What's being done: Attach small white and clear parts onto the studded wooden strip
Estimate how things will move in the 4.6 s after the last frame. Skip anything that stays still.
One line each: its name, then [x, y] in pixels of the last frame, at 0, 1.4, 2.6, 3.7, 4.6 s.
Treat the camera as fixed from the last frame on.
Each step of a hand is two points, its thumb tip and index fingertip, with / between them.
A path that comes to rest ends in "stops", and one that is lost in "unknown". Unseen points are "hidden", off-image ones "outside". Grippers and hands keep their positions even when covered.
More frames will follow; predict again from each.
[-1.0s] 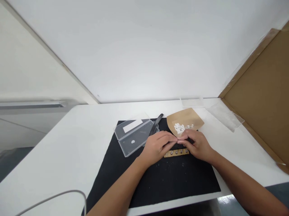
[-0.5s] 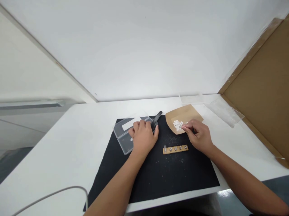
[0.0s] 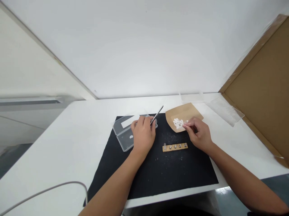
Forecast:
black curved nail file: [156, 116] [173, 126] [175, 126] [177, 124] [175, 128]
small clear nail tip: [183, 125] [183, 119] [187, 119] stops
left hand: [154, 121]/[154, 120] [173, 130]/[176, 131] [171, 133]/[174, 127] [170, 132]/[175, 127] [172, 134]/[175, 127]
right hand: [185, 126]/[187, 129] [183, 120]/[184, 123] [189, 120]/[190, 124] [188, 119]/[190, 121] [186, 122]/[186, 124]

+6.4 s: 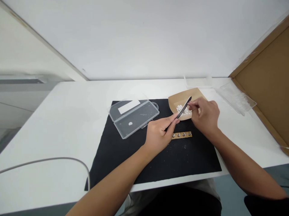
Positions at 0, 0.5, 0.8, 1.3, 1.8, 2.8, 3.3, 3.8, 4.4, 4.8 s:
black curved nail file: [180, 113] [180, 112] [177, 113] [178, 112] [151, 102] [148, 107] stops
small clear nail tip: [188, 104] [185, 104] [180, 111] [181, 110] [177, 119] [180, 126] [179, 125] [174, 131] [173, 132] [173, 133]
left hand: [175, 121]/[180, 115] [175, 121]/[180, 115] [174, 121]/[178, 114] [174, 119]/[177, 114] [150, 106]/[150, 101] [179, 127]/[180, 125] [181, 128]/[174, 123] [170, 120]/[170, 120] [170, 121]/[169, 122] [171, 121]/[170, 123]
right hand: [191, 105]/[189, 109] [189, 105]/[188, 110] [186, 106]/[186, 112] [184, 107]/[185, 113] [179, 118]/[187, 122] [179, 127]/[189, 136] [175, 129]/[180, 125] [168, 140]/[178, 132] stops

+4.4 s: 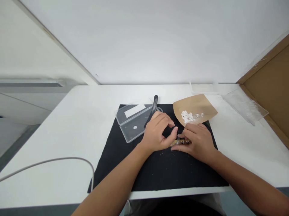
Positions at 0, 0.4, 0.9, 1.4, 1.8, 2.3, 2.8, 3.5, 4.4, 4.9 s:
clear plastic bag: [246, 106] [246, 106] [246, 106] [246, 106] [246, 106] [250, 102] [252, 102] [248, 104] [251, 100] [255, 101]
left hand: [175, 127]/[174, 129] [176, 128]/[175, 129] [176, 128]/[175, 129] [176, 127]/[174, 129] [166, 125]/[175, 131] [167, 127]/[174, 132] [168, 128]/[176, 133] [169, 129]/[176, 132] [170, 129]/[177, 134] [171, 130]/[177, 135]
right hand: [173, 145]/[183, 139] [171, 146]/[183, 140] [176, 142]/[179, 142] [175, 143]/[182, 143] [241, 104]/[241, 104] [235, 104]/[237, 102] [230, 105]/[234, 104] [239, 109]/[248, 106] [237, 108]/[250, 100] [253, 104]/[251, 102]

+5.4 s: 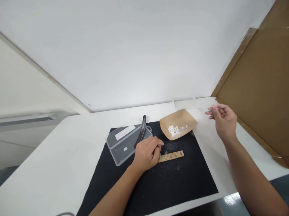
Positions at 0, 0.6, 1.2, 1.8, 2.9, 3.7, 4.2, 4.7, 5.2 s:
clear sprue of nail tips: [203, 110] [175, 127] [170, 133] [172, 133] [170, 131] [232, 95] [230, 99] [177, 121] [167, 131]
small clear nail tip: hidden hidden hidden [170, 148] [171, 147] [162, 135] [166, 139] [172, 144] [173, 145]
left hand: [157, 144]/[163, 146] [170, 149]/[171, 142] [171, 147]/[171, 145] [168, 147]/[170, 145] [171, 148]/[171, 147] [160, 140]/[163, 138] [164, 142]/[169, 139] [170, 147]/[172, 143] [171, 151]/[175, 148]
right hand: [213, 106]/[213, 106] [179, 131]/[182, 133] [174, 138]/[178, 137] [175, 137]/[178, 137] [173, 146]/[177, 144] [230, 106]/[233, 103] [233, 107]/[234, 106] [184, 131]/[188, 129] [173, 140]/[177, 140]

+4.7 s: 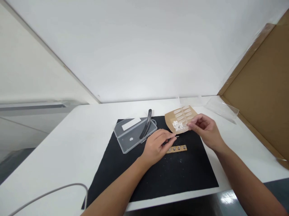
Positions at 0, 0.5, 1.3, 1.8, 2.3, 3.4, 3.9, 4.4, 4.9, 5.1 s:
clear sprue of nail tips: [183, 115] [173, 124] [171, 123] [173, 128] [169, 127] [232, 99] hidden hidden hidden hidden
small clear nail tip: [177, 136] [178, 138] [175, 135] [176, 137] [173, 137] [172, 133] [175, 135] [177, 136] [172, 130] [173, 131]
left hand: [175, 139]/[177, 136] [176, 143]/[179, 140] [173, 138]/[175, 137] [173, 140]/[176, 138] [172, 138]/[172, 139] [171, 134]/[172, 134] [173, 136]/[175, 135] [175, 140]/[178, 136] [168, 135]/[176, 128] [170, 136]/[175, 132]
right hand: [189, 125]/[193, 124] [178, 133]/[182, 134] [178, 141]/[180, 135] [181, 143]/[183, 139] [175, 141]/[175, 137] [233, 109]/[233, 108] [188, 129]/[187, 123] [178, 135]/[177, 136] [196, 135]/[193, 134] [185, 135]/[182, 134]

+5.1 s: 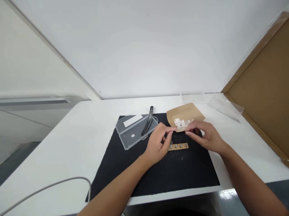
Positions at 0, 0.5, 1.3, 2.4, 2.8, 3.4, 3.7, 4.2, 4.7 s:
black curved nail file: [149, 122] [149, 122] [149, 119] [175, 126] [174, 126] [175, 124] [174, 126] [175, 123] [160, 116]
small clear nail tip: [175, 128] [176, 136] [187, 122] [183, 121] [182, 120] [182, 117] [179, 121] [180, 120] [180, 123]
left hand: [172, 133]/[177, 130] [175, 138]/[177, 138] [150, 124]/[147, 125] [172, 132]/[176, 129] [172, 131]/[175, 129] [171, 131]/[174, 129] [171, 131]/[174, 130] [171, 130]/[174, 129] [158, 122]/[158, 119]
right hand: [187, 133]/[184, 131] [176, 137]/[175, 138] [189, 122]/[188, 122] [185, 121]/[185, 126] [182, 121]/[184, 126] [181, 121]/[183, 125] [180, 122]/[182, 126] [179, 122]/[182, 127] [180, 124]/[184, 128]

